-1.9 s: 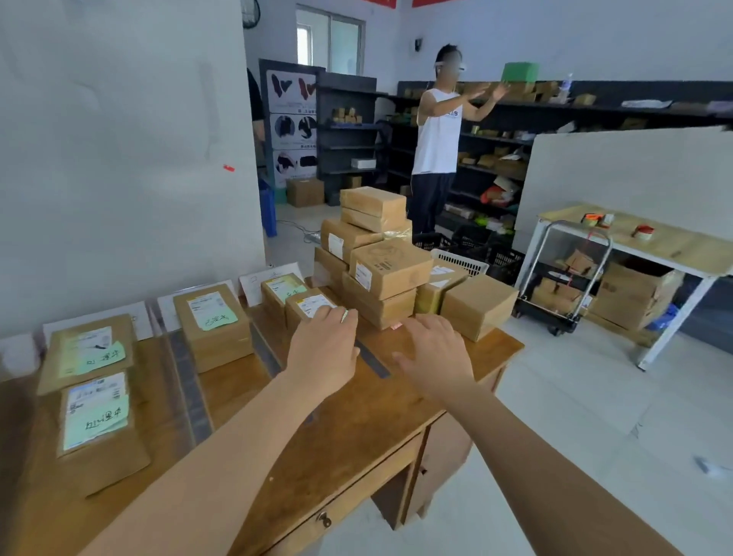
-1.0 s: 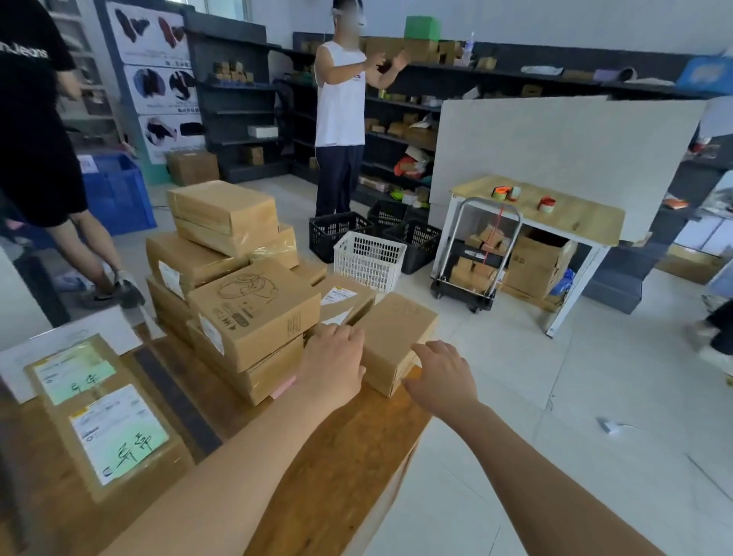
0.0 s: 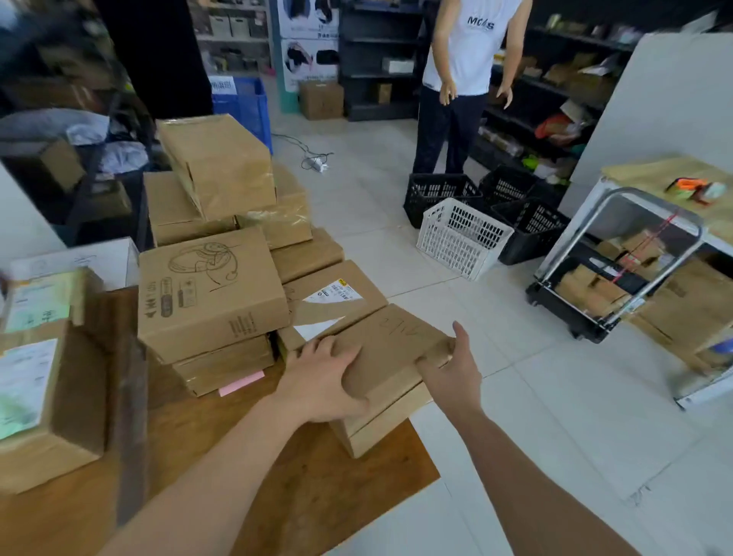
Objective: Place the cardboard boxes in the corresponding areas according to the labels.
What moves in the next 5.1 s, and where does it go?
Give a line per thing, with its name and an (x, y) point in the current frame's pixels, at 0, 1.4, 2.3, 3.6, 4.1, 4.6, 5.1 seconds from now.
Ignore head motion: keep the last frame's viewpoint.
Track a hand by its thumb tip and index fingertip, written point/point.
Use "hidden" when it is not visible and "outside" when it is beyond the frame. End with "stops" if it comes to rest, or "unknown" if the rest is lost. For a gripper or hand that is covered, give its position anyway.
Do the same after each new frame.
cardboard box with green 已完成 note: (387, 373) (276, 462) outside outside outside outside outside
left hand: (371, 405)/(360, 340) (207, 475)/(216, 450) outside outside outside outside outside
right hand: (418, 361)/(450, 322) (308, 451)/(312, 437) outside outside outside outside outside

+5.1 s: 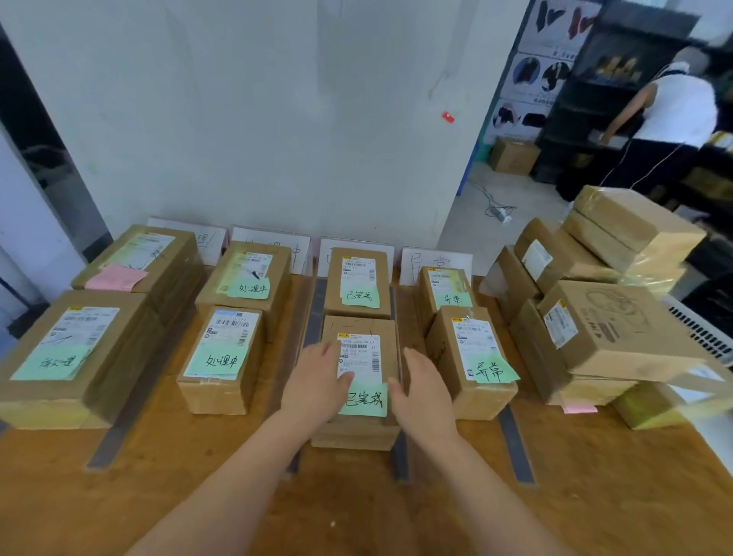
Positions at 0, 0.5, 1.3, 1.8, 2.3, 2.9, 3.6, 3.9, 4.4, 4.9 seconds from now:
headphone-print cardboard box with yellow note: (619, 330) (619, 330) (619, 330) (608, 327) (620, 323) (663, 314) (649, 357) (603, 384) (472, 453) (397, 475)
left hand: (353, 366)/(345, 340) (478, 372)/(474, 325) (658, 394)/(650, 351) (616, 358)/(607, 312) (639, 336)/(620, 304) (664, 328)/(604, 307) (656, 402)/(608, 384) (607, 438)/(547, 424) (447, 539)/(410, 509) (354, 545)/(331, 521)
right hand: (390, 375)/(404, 344) (532, 397)/(545, 360) outside (664, 377)/(661, 331) (662, 387)/(669, 313) outside outside outside/(694, 375) (593, 512)/(580, 461) (487, 530)/(474, 466)

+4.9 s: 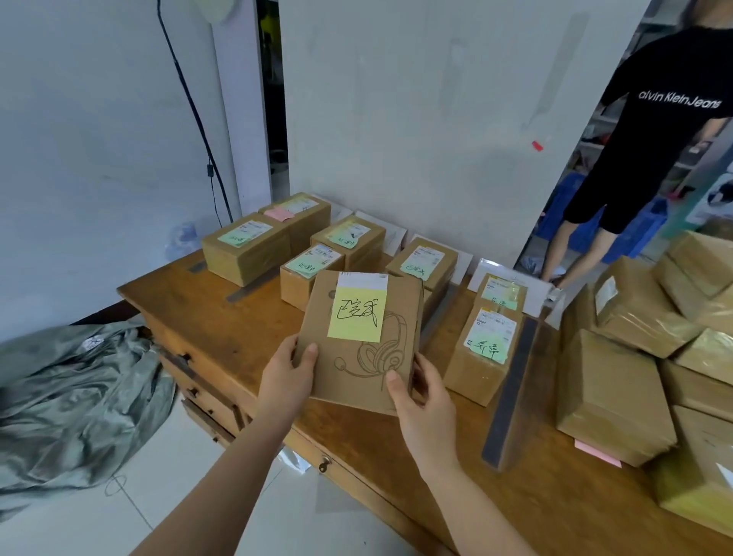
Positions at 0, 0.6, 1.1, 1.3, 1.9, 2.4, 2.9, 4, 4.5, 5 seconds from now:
headphone-print cardboard box with yellow note: (360, 340) (334, 359) (339, 393) (343, 392) (333, 379) stops
yellow-taped cardboard box with green 异常 note: (701, 470) (701, 470) (701, 470) (701, 470) (701, 470) (701, 470) (701, 470) (715, 478) (721, 483) (730, 549)
left hand: (312, 341)/(310, 335) (286, 346)/(289, 341) (290, 369)/(298, 369) (295, 368)/(304, 367) (331, 361)/(336, 337) (467, 378)/(478, 340) (664, 468)/(667, 424) outside outside/(726, 478) (714, 467)/(710, 496)
right hand: (389, 375)/(407, 351) (342, 381)/(364, 369) (346, 413)/(355, 400) (350, 412)/(357, 399) (368, 402)/(398, 389) (520, 433)/(552, 407) outside outside outside outside

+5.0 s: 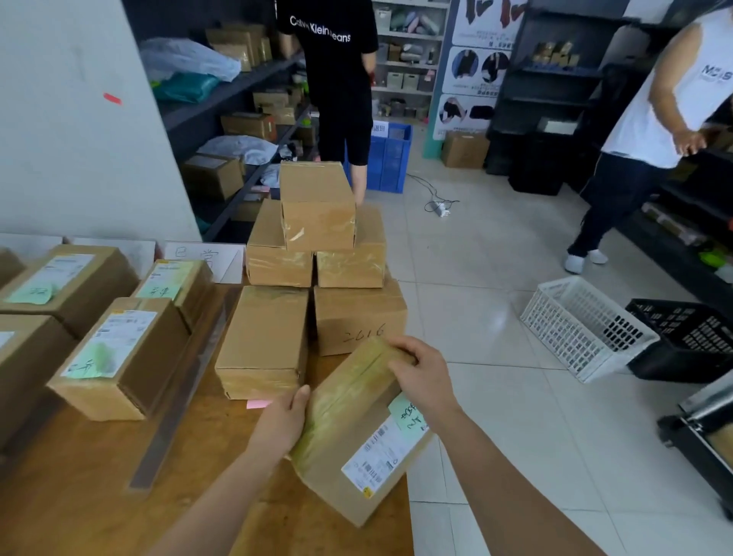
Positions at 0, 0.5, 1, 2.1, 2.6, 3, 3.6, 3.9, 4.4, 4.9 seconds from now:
yellow-taped cardboard box with green 异常 note: (364, 430) (357, 449) (344, 464) (160, 515) outside outside outside (25, 502) (27, 476) (27, 476)
left hand: (306, 383)/(317, 406) (365, 454)/(336, 378) (340, 425)/(352, 380) (72, 548)/(68, 503) outside outside outside outside outside (120, 353)/(124, 314)
right hand: (388, 358)/(381, 335) (384, 368)/(381, 359) (369, 452)/(371, 394) (198, 552)/(223, 488) outside outside (7, 527)/(32, 510) (48, 513)/(57, 505) (42, 499)/(100, 460) (169, 374)/(203, 335)

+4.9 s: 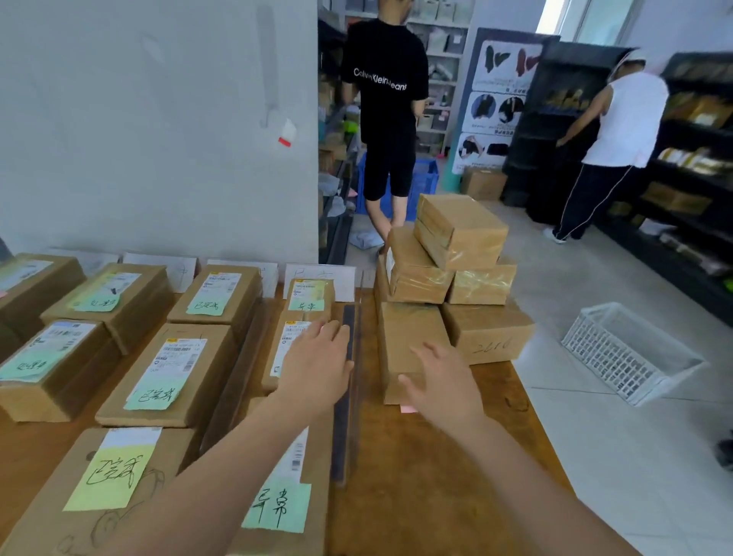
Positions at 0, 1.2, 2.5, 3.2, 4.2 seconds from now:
cardboard box with green 待处理 note: (460, 230) (455, 228) (445, 297) (429, 356) (432, 364)
left hand: (355, 353)/(349, 321) (454, 237)/(437, 228) (469, 253)/(462, 242) (434, 311)/(418, 287) (434, 389)/(400, 367)
right hand: (399, 370)/(410, 340) (485, 249)/(484, 225) (500, 257)/(480, 283) (475, 350)/(461, 353) (479, 367)/(468, 357)

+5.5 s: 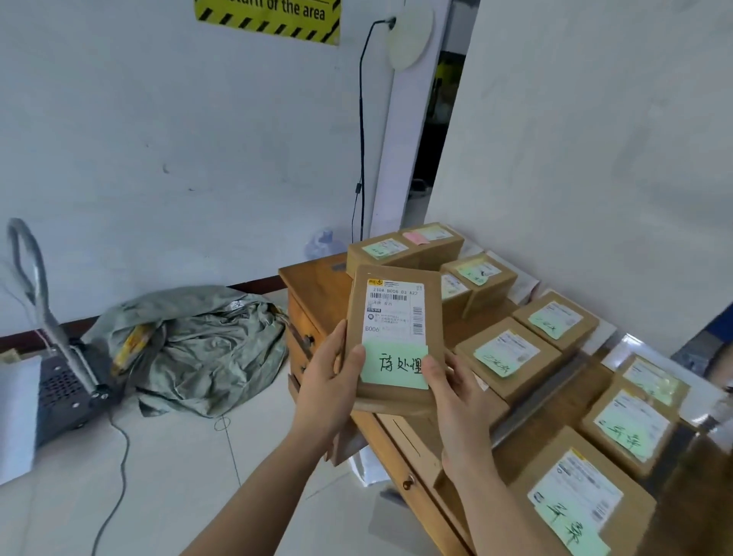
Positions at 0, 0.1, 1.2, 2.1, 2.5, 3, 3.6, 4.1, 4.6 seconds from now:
cardboard box with green 待处理 note: (394, 339) (381, 320) (301, 248) (325, 262) (325, 264) (322, 261) (322, 261) hidden hidden
left hand: (360, 347)/(358, 318) (349, 327)/(343, 302) (284, 247)/(294, 235) (311, 259)/(323, 250) (315, 260)/(322, 249) (333, 248)/(346, 237) (408, 280)/(436, 262) (515, 380)/(557, 357) (698, 503)/outside
right hand: (424, 361)/(426, 348) (408, 341)/(412, 329) (314, 261)/(327, 261) (323, 275)/(334, 279) (325, 279)/(333, 282) (332, 269)/(356, 273) (415, 305)/(450, 300) (534, 422)/(591, 421) outside

